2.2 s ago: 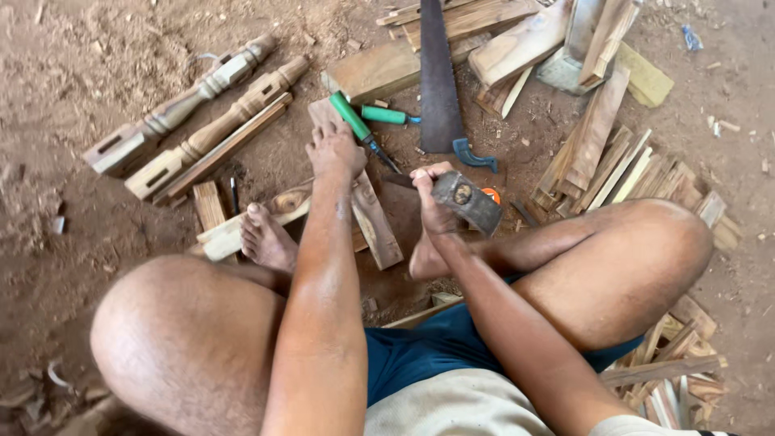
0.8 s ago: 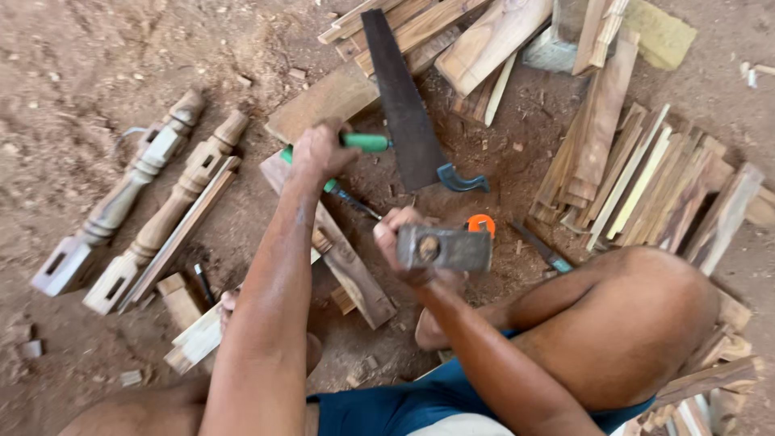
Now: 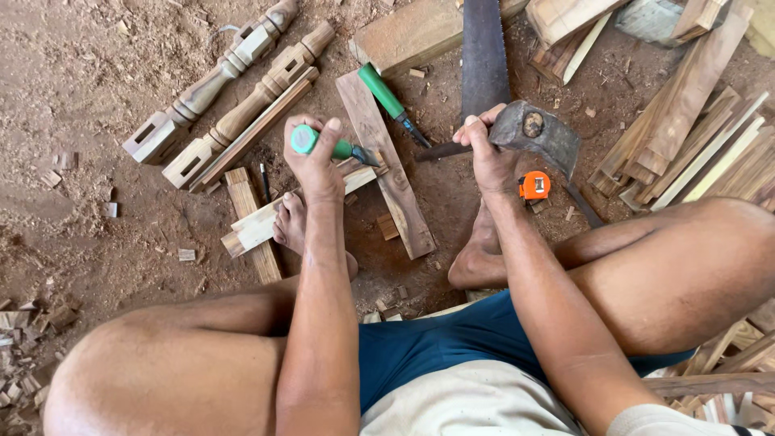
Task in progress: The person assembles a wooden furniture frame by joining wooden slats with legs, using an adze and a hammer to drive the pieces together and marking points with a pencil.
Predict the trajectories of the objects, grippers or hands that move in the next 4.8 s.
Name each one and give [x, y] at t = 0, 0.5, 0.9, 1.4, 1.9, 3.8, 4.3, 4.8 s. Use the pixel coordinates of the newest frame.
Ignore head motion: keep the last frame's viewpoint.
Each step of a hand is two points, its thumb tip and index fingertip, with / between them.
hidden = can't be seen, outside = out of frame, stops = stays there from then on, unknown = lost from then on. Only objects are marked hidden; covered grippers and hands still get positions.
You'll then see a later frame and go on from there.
adze with steel head and dark handle: [530, 132] [516, 140] [512, 145] [509, 148] [508, 146] [468, 34] [405, 82] [408, 99]
green-handled chisel: [332, 147] [360, 151] [365, 153] [363, 143] [367, 150] [356, 146] stops
left hand: [338, 126]/[316, 126] [369, 159]/[357, 146] [373, 162]/[364, 148] [373, 149]/[364, 135] [386, 155]/[379, 146] [382, 151]/[375, 142] [385, 147]/[381, 130] [386, 156]/[381, 134]
right hand: [475, 118]/[481, 127] [458, 129]/[469, 136] [452, 132]/[461, 140] [450, 134]/[459, 143] [447, 133]/[457, 141] [417, 94]/[438, 91] [418, 119]/[421, 104] [447, 135]/[449, 115]

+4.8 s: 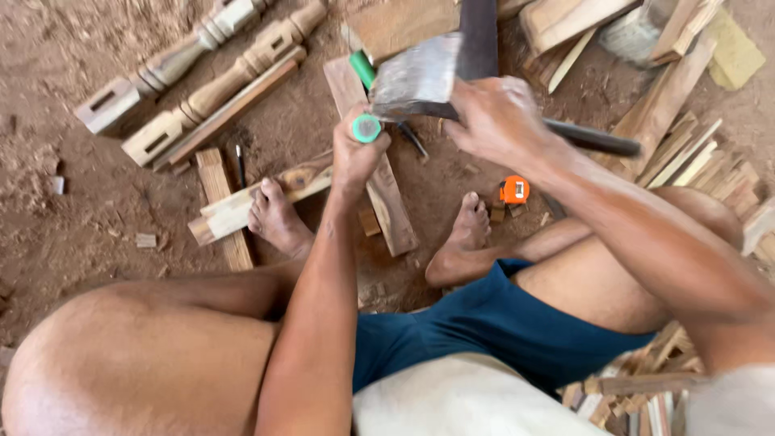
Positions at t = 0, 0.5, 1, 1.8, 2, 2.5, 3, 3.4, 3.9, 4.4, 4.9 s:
adze with steel head and dark handle: [421, 80] [725, 101] [700, 96] [680, 119] [592, 102] [507, 121] [439, 111] [408, 158] [643, 85] [615, 145] [647, 98]
green-handled chisel: [366, 128] [364, 136] [373, 160] [371, 158] [376, 159] [365, 159] [372, 158] [366, 171] [384, 147] [387, 162] [387, 162]
left hand: [391, 137]/[387, 115] [386, 139]/[378, 126] [390, 166]/[388, 156] [390, 167]/[387, 156] [395, 168]/[393, 158] [392, 164]/[388, 150] [398, 162]/[394, 148] [396, 156]/[396, 144] [406, 153]/[403, 141] [400, 167]/[402, 157] [401, 170]/[405, 161]
right hand: [458, 120]/[461, 99] [649, 76]/[634, 92] [652, 67]/[636, 84] [566, 101]/[558, 115] [512, 132]/[526, 97] [449, 155]/[448, 125] [439, 138]/[432, 98] [451, 158]/[437, 143] [587, 75]/[581, 85] [650, 68]/[634, 99] [608, 88]/[591, 105]

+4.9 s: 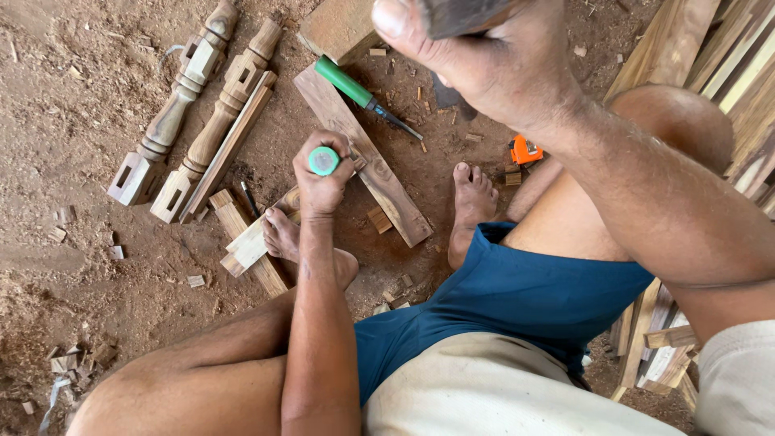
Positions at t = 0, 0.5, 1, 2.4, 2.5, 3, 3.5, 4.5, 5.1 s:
adze with steel head and dark handle: [466, 15] [446, 52] [377, 132] [356, 60] [371, 57] [387, 36] [359, 61] [365, 159] [343, 133]
green-handled chisel: [325, 160] [323, 163] hidden [311, 138] [320, 146] [329, 156] [334, 155] hidden [320, 152]
left hand: [345, 161]/[340, 153] [346, 163]/[339, 156] [352, 146]/[334, 133] [342, 137]/[334, 128] [345, 146]/[337, 136] [351, 161]/[344, 152] [359, 158]/[352, 150] [352, 158]/[333, 139] [354, 145]/[346, 128]
right hand: [408, 26]/[413, 50] [362, 119]/[366, 80] [376, 139]/[362, 113] [387, 96]/[404, 74] [390, 86]/[398, 51] [389, 70]/[397, 34] [367, 108]/[385, 86] [348, 143]/[351, 121] [360, 138]/[354, 125]

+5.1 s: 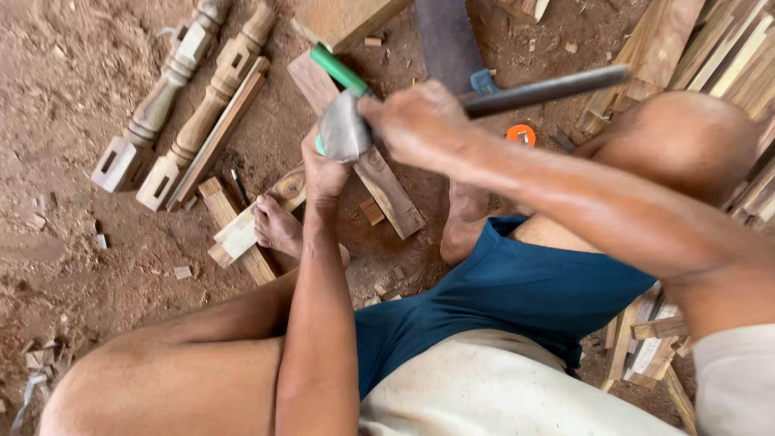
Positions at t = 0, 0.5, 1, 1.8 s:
adze with steel head and dark handle: [354, 125] [448, 97] [458, 84] [493, 51]
green-handled chisel: [321, 144] [310, 106] [385, 99] [427, 49]
pale wooden slat with tenon ends: [283, 197] [283, 197] [283, 197] [165, 92]
left hand: [356, 140]/[349, 123] [336, 82]/[316, 76] [369, 135]/[360, 70] [185, 94]/[159, 90]
right hand: [370, 131]/[365, 118] [377, 146]/[389, 129] [391, 145]/[395, 123] [414, 102]/[420, 95]

